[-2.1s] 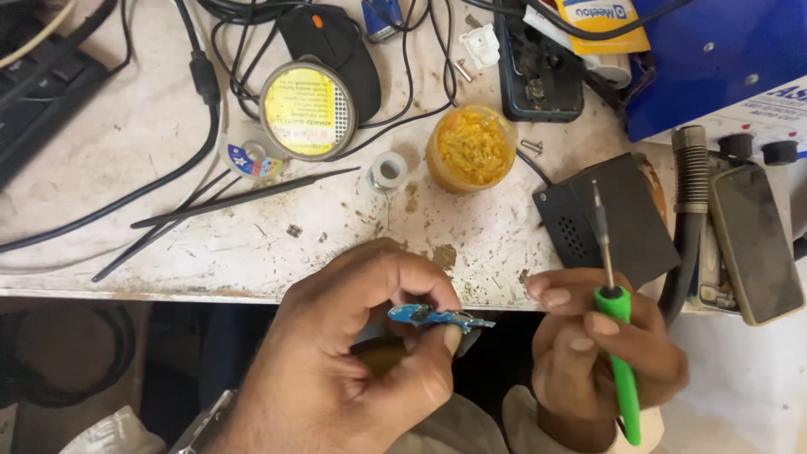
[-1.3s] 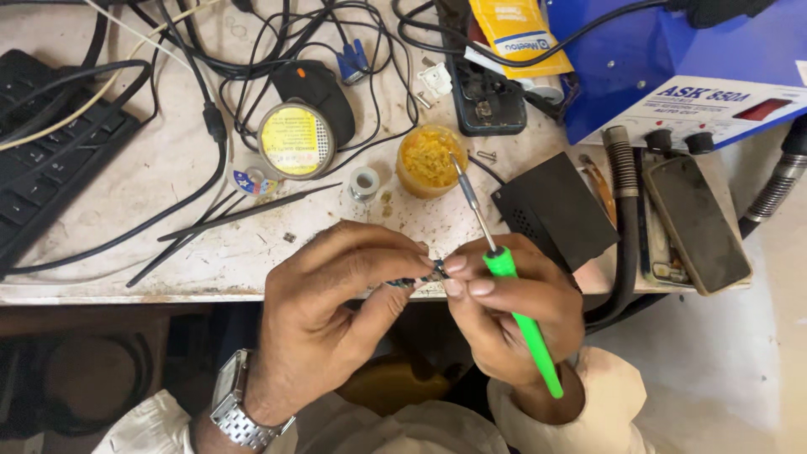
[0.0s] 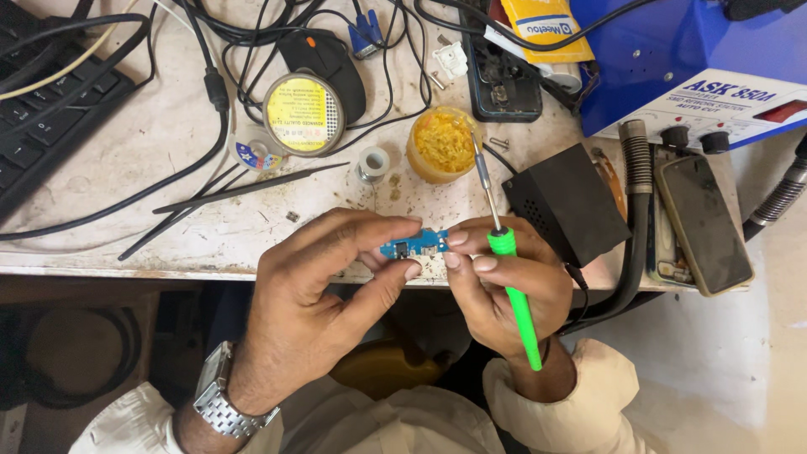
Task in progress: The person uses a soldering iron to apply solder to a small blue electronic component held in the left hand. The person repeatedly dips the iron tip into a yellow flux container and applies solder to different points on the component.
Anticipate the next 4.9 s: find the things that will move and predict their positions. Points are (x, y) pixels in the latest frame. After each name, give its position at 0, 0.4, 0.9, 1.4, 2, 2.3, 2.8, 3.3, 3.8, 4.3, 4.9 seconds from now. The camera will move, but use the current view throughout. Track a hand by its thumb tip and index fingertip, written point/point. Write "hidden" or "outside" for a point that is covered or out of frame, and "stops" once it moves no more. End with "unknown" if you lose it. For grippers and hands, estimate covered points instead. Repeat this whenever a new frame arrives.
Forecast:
green-handled soldering iron: (506, 252) (503, 246) (501, 239) (490, 233) (489, 229) (517, 251) (494, 264) (491, 264) (490, 263) (504, 225) (480, 228)
small blue circuit board: (417, 245) (420, 239) (420, 238) (403, 252) (386, 251) (379, 217) (378, 210) (380, 210) (380, 210) (392, 222) (404, 232)
left hand: (405, 273)/(409, 223) (404, 270)/(408, 231) (395, 255)/(398, 241) (400, 265)/(391, 250) (397, 261)/(390, 236) (387, 233)/(375, 213) (387, 224)/(377, 205) (389, 224)/(379, 205) (390, 225)/(379, 206) (398, 235)/(390, 214) (396, 259)/(395, 205)
right hand: (448, 252)/(483, 254) (447, 251)/(480, 248) (445, 254)/(490, 241) (438, 250)/(480, 230) (443, 256)/(477, 233) (553, 290)/(524, 231) (468, 255)/(485, 241) (465, 256)/(484, 242) (465, 256)/(484, 242) (469, 233)/(479, 212) (432, 244)/(456, 229)

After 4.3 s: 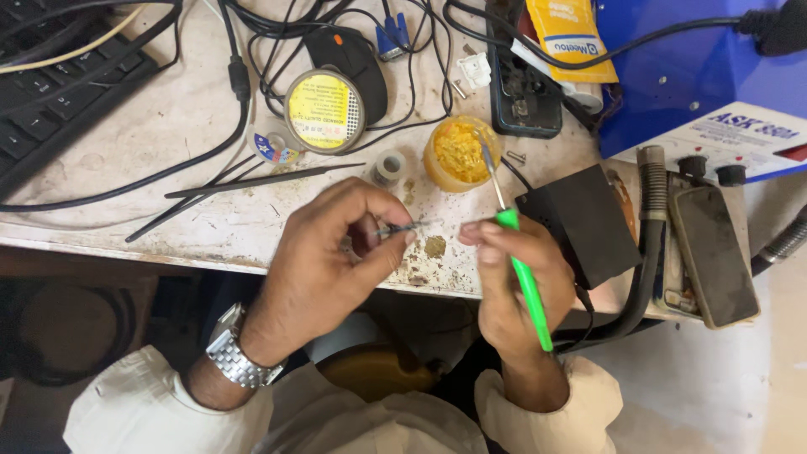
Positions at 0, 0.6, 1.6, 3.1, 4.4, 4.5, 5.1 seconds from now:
green-handled soldering iron: (514, 242) (489, 242) (491, 243) (518, 285) (453, 266) (456, 267) (464, 263)
small blue circuit board: (401, 228) (412, 240) (420, 245) (392, 269) (406, 259) stops
left hand: (405, 242)/(400, 221) (402, 267)/(406, 212) (395, 254)/(402, 234) (361, 273)/(382, 248) (375, 279)/(387, 238) stops
right hand: (477, 247)/(490, 227) (439, 255)/(465, 242) (439, 254)/(465, 240) (549, 322)/(509, 286) (408, 284)/(431, 256) (410, 282)/(434, 256) (414, 282)/(444, 254)

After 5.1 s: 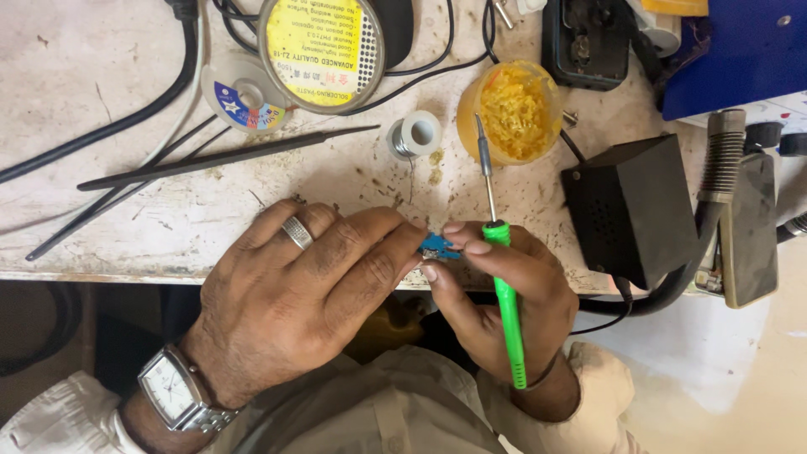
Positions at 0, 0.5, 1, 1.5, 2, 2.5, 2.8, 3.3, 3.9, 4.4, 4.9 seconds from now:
green-handled soldering iron: (498, 250) (499, 248) (512, 246) (538, 254) (579, 306) (545, 315) (546, 312) (579, 296) (560, 313) (545, 320) (546, 254)
small blue circuit board: (436, 246) (438, 250) (427, 246) (418, 246) (409, 239) (404, 239) (408, 236) (411, 223) (426, 225) (430, 226) (434, 226)
left hand: (393, 270)/(412, 225) (384, 272)/(412, 233) (425, 271)/(425, 234) (412, 272)/(422, 231) (404, 262)/(412, 233) (398, 259)/(400, 235) (404, 257)/(408, 232) (404, 243)/(414, 222) (416, 234)/(434, 203) (421, 243)/(434, 206) (426, 244)/(442, 206)
right hand: (433, 266)/(478, 242) (434, 268)/(485, 241) (440, 266)/(497, 245) (488, 286)/(527, 242) (539, 292)/(554, 269) (500, 298)/(512, 278) (500, 295)/(512, 276) (558, 292)/(571, 270) (526, 298)/(546, 279) (509, 304)/(529, 284) (473, 268)/(514, 243)

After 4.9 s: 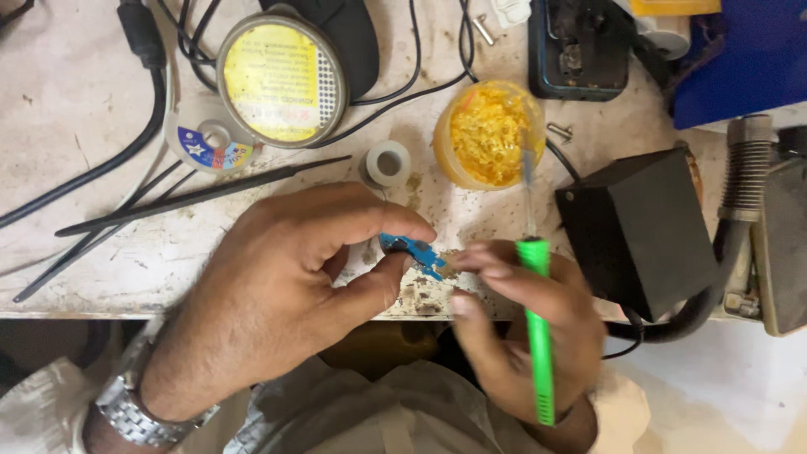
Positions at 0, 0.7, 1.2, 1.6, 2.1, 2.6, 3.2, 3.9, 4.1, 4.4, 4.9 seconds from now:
green-handled soldering iron: (536, 280) (520, 276) (523, 270) (585, 320) (566, 344) (595, 345) (587, 322) (565, 317) (604, 335) (571, 360) (555, 335)
small blue circuit board: (415, 252) (428, 279) (421, 277) (399, 262) (398, 258) (396, 257) (381, 256) (385, 248) (378, 241) stops
left hand: (407, 271)/(423, 231) (431, 304)/(432, 268) (418, 299)/(429, 260) (402, 282)/(405, 251) (402, 282)/(407, 247) (400, 274)/(406, 247) (390, 272)/(393, 242) (392, 269)/(392, 239) (384, 261)/(385, 228) (383, 261)/(385, 231) (378, 254)/(379, 227)
right hand: (461, 293)/(499, 269) (444, 293)/(497, 269) (450, 290)/(498, 269) (568, 328)/(587, 291) (516, 321)/(529, 299) (560, 336)/(570, 305) (548, 286)/(552, 289) (535, 306)/(542, 288) (574, 331)/(566, 301) (555, 349)/(543, 341) (572, 327)/(547, 339)

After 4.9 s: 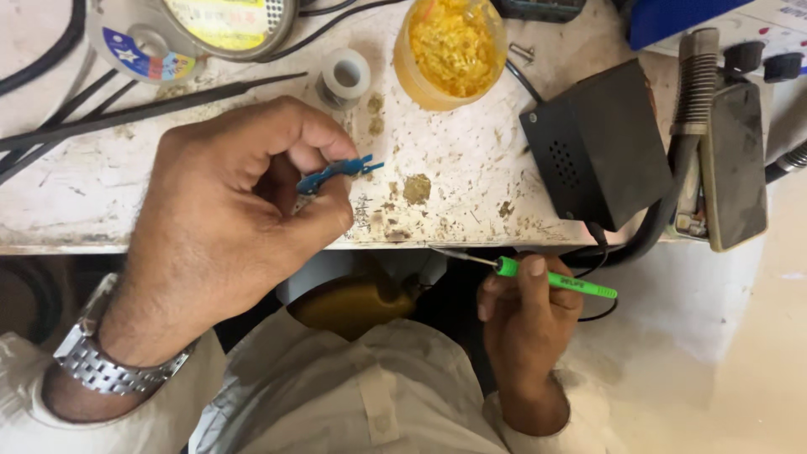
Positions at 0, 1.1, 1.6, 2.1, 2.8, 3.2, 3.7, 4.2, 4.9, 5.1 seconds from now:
green-handled soldering iron: (522, 270) (516, 242) (510, 245) (504, 248) (502, 249) (501, 252) (524, 225) (446, 191) (454, 197) (468, 192)
small blue circuit board: (338, 173) (345, 176) (345, 178) (346, 179) (346, 178) (345, 177) (351, 176) (362, 188) (377, 172) (369, 168)
left hand: (342, 184)/(341, 154) (353, 201)/(351, 168) (355, 201)/(353, 167) (356, 202)/(354, 169) (356, 200)/(354, 168) (356, 200)/(357, 168) (353, 206)/(360, 166) (363, 211)/(367, 183) (370, 205)/(382, 143) (362, 197)/(375, 145)
right hand: (538, 260)/(515, 274) (482, 230)/(492, 202) (467, 229)/(481, 209) (462, 236)/(470, 213) (458, 234)/(469, 214) (455, 236)/(465, 216) (490, 217)/(501, 195) (388, 205)/(411, 189) (386, 203)/(423, 199) (395, 219)/(437, 193)

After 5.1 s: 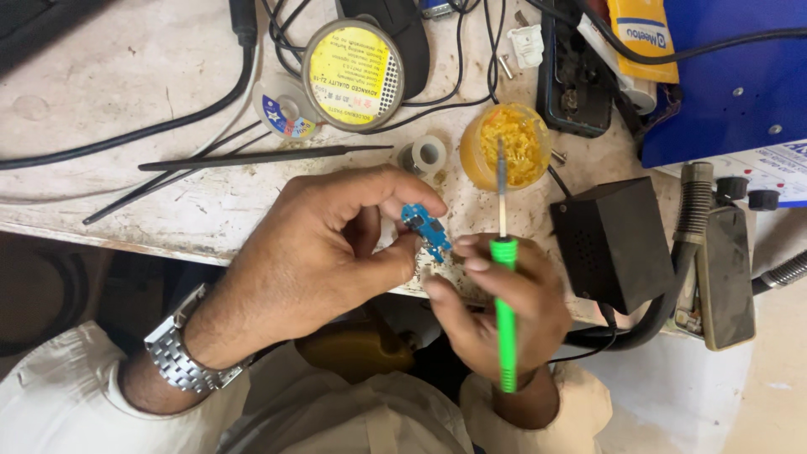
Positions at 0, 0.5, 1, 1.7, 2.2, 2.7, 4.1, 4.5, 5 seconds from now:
green-handled soldering iron: (504, 265) (501, 245) (498, 265) (495, 272) (591, 308) (543, 344) stops
small blue circuit board: (426, 231) (430, 233) (430, 252) (434, 244) (435, 245) stops
left hand: (415, 254)/(435, 214) (426, 257)/(427, 221) (428, 274)/(429, 252) (432, 258)/(440, 239) (428, 261)/(434, 238) (425, 260)/(427, 244) stops
right hand: (434, 276)/(480, 261) (445, 254)/(475, 237) (445, 268)/(473, 254) (452, 268)/(475, 253) (580, 319)/(604, 291) (508, 322)/(526, 304) (503, 318)/(521, 301) stops

